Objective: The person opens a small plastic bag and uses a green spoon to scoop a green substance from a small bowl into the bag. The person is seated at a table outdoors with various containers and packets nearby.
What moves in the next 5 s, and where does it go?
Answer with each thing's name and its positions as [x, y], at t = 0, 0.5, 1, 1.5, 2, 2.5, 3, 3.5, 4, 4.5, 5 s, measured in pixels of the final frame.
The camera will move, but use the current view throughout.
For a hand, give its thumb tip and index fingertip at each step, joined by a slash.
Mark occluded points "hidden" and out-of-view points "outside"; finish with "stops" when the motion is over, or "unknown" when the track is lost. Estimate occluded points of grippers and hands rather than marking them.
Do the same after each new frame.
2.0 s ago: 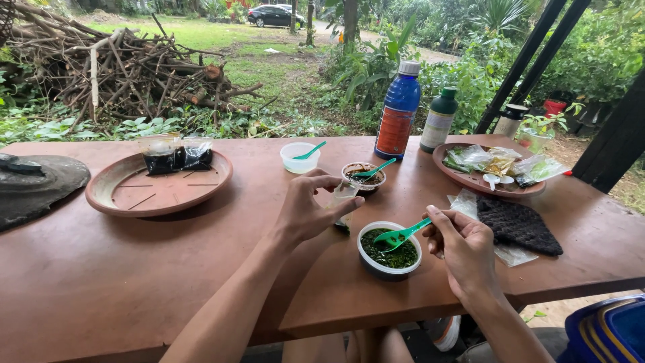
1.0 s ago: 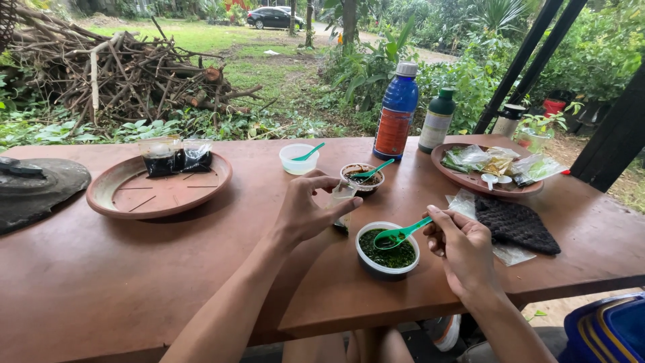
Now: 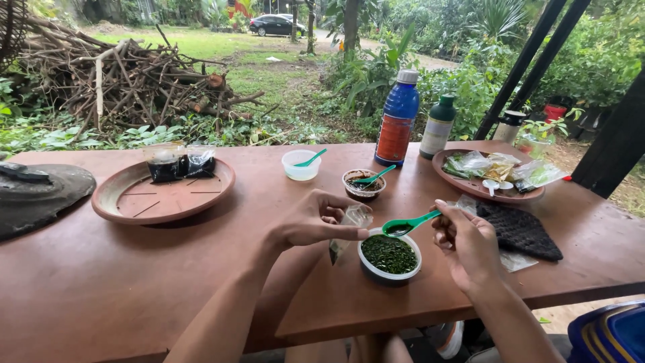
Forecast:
green plastic spoon: [411, 223] [393, 205] [369, 207] [371, 206] [378, 204] [411, 222] [405, 232] [403, 239] stops
small clear plastic bag: [348, 231] [346, 235] [347, 238] [351, 235] [349, 236] [350, 226] [346, 219] [346, 217] [347, 221] [353, 223] [353, 228]
left hand: [365, 239]/[366, 209] [367, 240]/[370, 216] [362, 234]/[367, 215] [363, 242]/[370, 210] [363, 243]/[368, 214] [364, 230]/[366, 211] [357, 224]/[368, 199] [360, 231]/[359, 201] [360, 230]/[357, 199] [361, 233]/[357, 200] [362, 240]/[362, 210]
right hand: [437, 202]/[431, 209] [424, 182]/[418, 191] [391, 184]/[386, 188] [400, 183]/[393, 183] [413, 179]/[405, 187] [447, 205]/[439, 211] [442, 213]/[432, 219] [434, 214]/[428, 221] [431, 215]/[424, 224] stops

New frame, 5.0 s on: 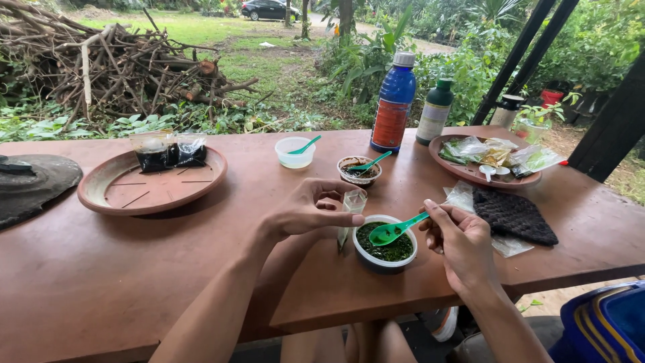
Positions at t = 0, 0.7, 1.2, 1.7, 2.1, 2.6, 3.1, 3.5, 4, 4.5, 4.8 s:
green plastic spoon: [397, 229] [396, 228] [397, 227] [396, 227] [398, 226] [405, 218] [406, 200] [392, 196] [368, 198] [392, 187] [420, 192]
right hand: [427, 202]/[421, 211] [423, 204]/[420, 209] [421, 205]/[418, 209] [422, 204]/[418, 210] [425, 205]/[422, 212] [433, 196]/[431, 205] [434, 177]/[433, 189] [422, 173]/[420, 185] [392, 187]/[388, 186] [434, 166]/[425, 175] [461, 179]/[453, 184]

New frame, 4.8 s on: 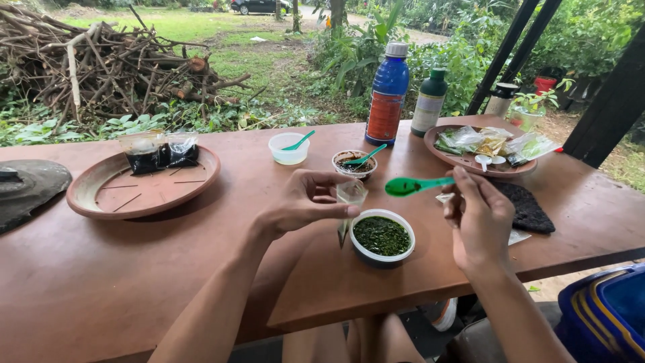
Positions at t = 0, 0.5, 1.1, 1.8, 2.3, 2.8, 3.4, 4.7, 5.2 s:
green plastic spoon: [416, 185] [404, 208] [404, 216] [403, 217] [403, 217] [399, 222] [395, 222] [396, 211] [395, 217]
small clear plastic bag: [348, 209] [337, 191] [337, 191] [336, 192] [337, 193] [339, 196] [341, 199] [338, 197] [339, 202]
left hand: [356, 215]/[353, 184] [354, 194]/[345, 165] [351, 193]/[340, 166] [350, 193]/[340, 166] [351, 193]/[342, 167] [351, 197]/[343, 168] [352, 196]/[347, 173] [348, 196]/[345, 176] [348, 198]/[341, 173]
right hand: [457, 169]/[449, 175] [441, 188]/[433, 192] [437, 191]/[431, 196] [436, 194]/[430, 200] [437, 194]/[431, 199] [429, 195]/[424, 203] [425, 194]/[418, 202] [411, 213]/[411, 208] [416, 191]/[409, 197]

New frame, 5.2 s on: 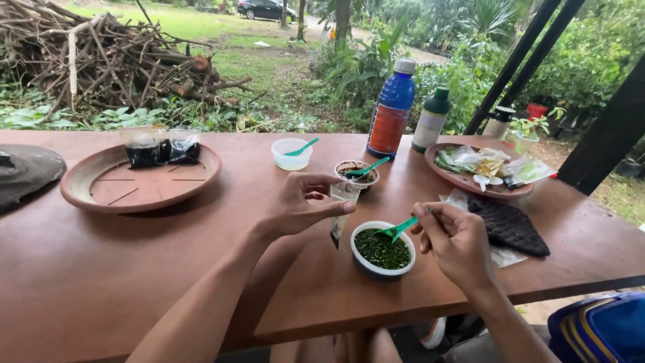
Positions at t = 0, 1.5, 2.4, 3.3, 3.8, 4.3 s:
small clear plastic bag: [342, 211] [343, 208] [341, 198] [343, 203] stops
right hand: [420, 205]/[412, 211] [433, 203]/[427, 212] [428, 205]/[424, 214] stops

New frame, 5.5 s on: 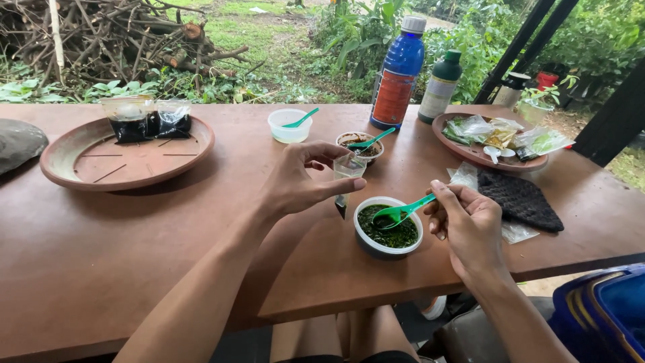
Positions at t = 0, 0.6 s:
right hand: [433, 184]/[428, 193] [453, 191]/[442, 192]

